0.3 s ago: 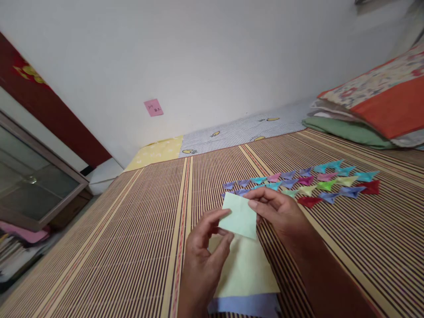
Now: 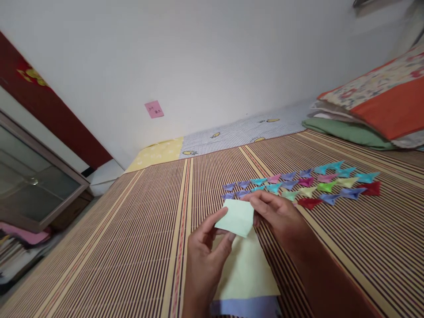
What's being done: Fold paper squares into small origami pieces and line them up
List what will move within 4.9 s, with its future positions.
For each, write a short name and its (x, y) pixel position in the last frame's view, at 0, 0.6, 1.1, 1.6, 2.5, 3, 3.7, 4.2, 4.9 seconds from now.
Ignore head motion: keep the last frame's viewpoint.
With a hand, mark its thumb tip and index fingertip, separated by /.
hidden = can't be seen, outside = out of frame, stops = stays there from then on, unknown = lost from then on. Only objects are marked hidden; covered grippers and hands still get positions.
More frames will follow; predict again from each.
pale green origami paper: (237, 217) (230, 217) (227, 218) (209, 213) (207, 206) (213, 209) (220, 208) (220, 209) (220, 213)
left hand: (233, 230)/(227, 210) (222, 220)/(219, 212) (224, 222)/(219, 208) (204, 214)/(209, 222) (209, 215)/(210, 211) (221, 216)/(217, 209) (222, 219)/(225, 215) (206, 217)/(213, 209) (220, 217)/(218, 219)
right hand: (248, 196)/(242, 203) (245, 199)/(238, 202) (237, 213)/(236, 206) (239, 225)/(225, 218) (236, 213)/(241, 224) (233, 214)/(233, 200) (236, 214)/(234, 207) (234, 218)/(236, 224) (234, 218)/(242, 227)

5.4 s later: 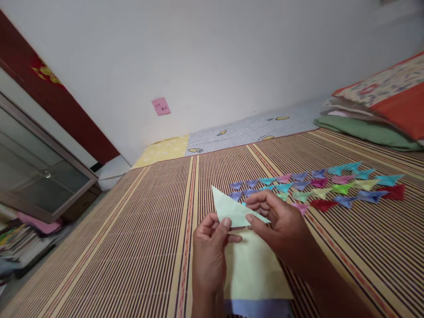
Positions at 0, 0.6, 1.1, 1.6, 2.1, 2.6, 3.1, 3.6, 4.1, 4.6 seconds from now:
pale green origami paper: (233, 211) (236, 225) (245, 232) (239, 221) (229, 227) (231, 223) (234, 234) (235, 229) (238, 228) (248, 238)
left hand: (233, 216)/(229, 219) (231, 221)/(233, 219) (244, 230)/(246, 232) (233, 215)/(224, 200) (231, 222)/(228, 212) (225, 223)/(222, 209) (228, 215)/(226, 216) (222, 215)/(223, 217) (241, 220)/(240, 228) (239, 234)/(239, 216)
right hand: (247, 214)/(247, 206) (253, 207)/(248, 212) (244, 225)/(242, 226) (244, 212)/(244, 223) (238, 218)/(235, 225) (249, 217)/(231, 214) (249, 217)/(229, 216) (241, 212)/(239, 222) (241, 213)/(240, 219) (243, 208)/(249, 222)

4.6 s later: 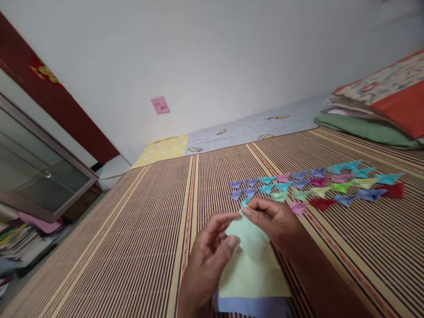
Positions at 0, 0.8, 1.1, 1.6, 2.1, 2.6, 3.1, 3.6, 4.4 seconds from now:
pale green origami paper: (246, 237) (233, 225) (233, 225) (230, 226) (232, 229) (230, 230) stops
left hand: (238, 233)/(238, 215) (220, 221)/(228, 216) (228, 217)/(231, 222) (228, 215)/(221, 219) (230, 217)/(225, 219) (225, 215)/(220, 220) (224, 215)/(219, 221) (222, 214)/(218, 219) (220, 215)/(223, 223)
right hand: (242, 208)/(248, 221) (241, 216)/(237, 220) (238, 211)/(245, 221) (238, 213)/(245, 224) (239, 216)/(247, 228) (238, 212)/(239, 212) (232, 218)/(241, 233) (236, 214)/(242, 230) (238, 219)/(235, 214)

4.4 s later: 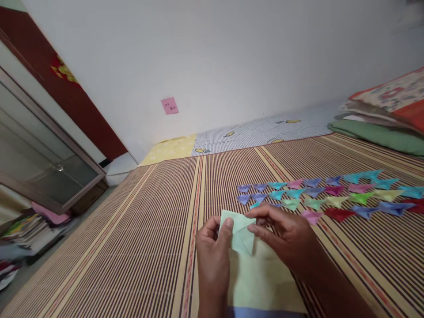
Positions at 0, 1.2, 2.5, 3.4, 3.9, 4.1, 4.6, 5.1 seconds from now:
pale green origami paper: (239, 231) (243, 231) (242, 236) (245, 228) (247, 222) (244, 225) (242, 234) (248, 239)
left hand: (231, 218)/(233, 227) (244, 222)/(244, 228) (240, 219)/(238, 224) (253, 227)/(247, 224) (235, 220)/(237, 225) (247, 225)/(241, 223) (245, 229)/(243, 227) (256, 235)/(248, 241)
right hand: (249, 223)/(246, 219) (254, 219)/(259, 230) (248, 222)/(259, 242) (249, 221)/(257, 236) (252, 215)/(260, 232) (247, 218)/(258, 235) (249, 221)/(263, 238) (246, 227)/(247, 230)

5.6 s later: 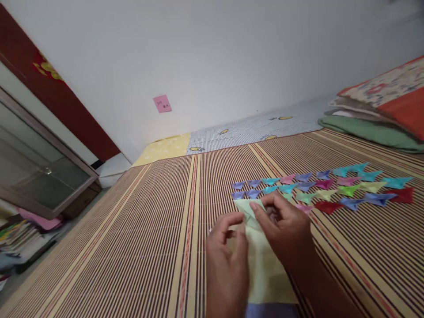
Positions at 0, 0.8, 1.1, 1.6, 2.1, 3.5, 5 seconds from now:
pale green origami paper: (249, 216) (234, 233) (233, 230) (237, 222) (235, 221) (236, 225) (238, 230)
left hand: (244, 223)/(245, 216) (228, 217)/(231, 222) (232, 219)/(236, 223) (236, 219)/(244, 223) (243, 219)/(242, 221) (232, 217)/(238, 218) (237, 221)/(239, 220)
right hand: (254, 204)/(259, 212) (255, 218)/(241, 207) (243, 233)/(240, 239) (244, 217)/(252, 229) (246, 217)/(252, 228) (247, 221)/(250, 233) (248, 223)/(251, 234)

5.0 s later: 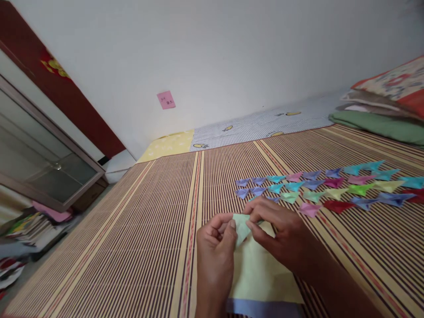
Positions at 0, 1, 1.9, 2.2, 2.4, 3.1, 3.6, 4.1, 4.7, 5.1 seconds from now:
pale green origami paper: (242, 227) (243, 223) (241, 223) (240, 223) (239, 223) (245, 219) (248, 213) (244, 217) (239, 218) (231, 215)
left hand: (241, 219)/(243, 217) (246, 217)/(244, 218) (236, 215)/(235, 220) (233, 214)/(232, 221) (233, 216)/(232, 221) (257, 224)/(241, 213) (241, 213)/(249, 229) (255, 221)/(246, 226) (246, 222)/(241, 224) (240, 217)/(232, 220)
right hand: (252, 220)/(256, 231) (252, 217)/(257, 228) (250, 217)/(248, 210) (251, 212)/(248, 217) (248, 215)/(253, 231) (247, 214)/(248, 222) (247, 213)/(251, 221) (248, 214)/(251, 223) (247, 210)/(251, 227) (250, 215)/(256, 228)

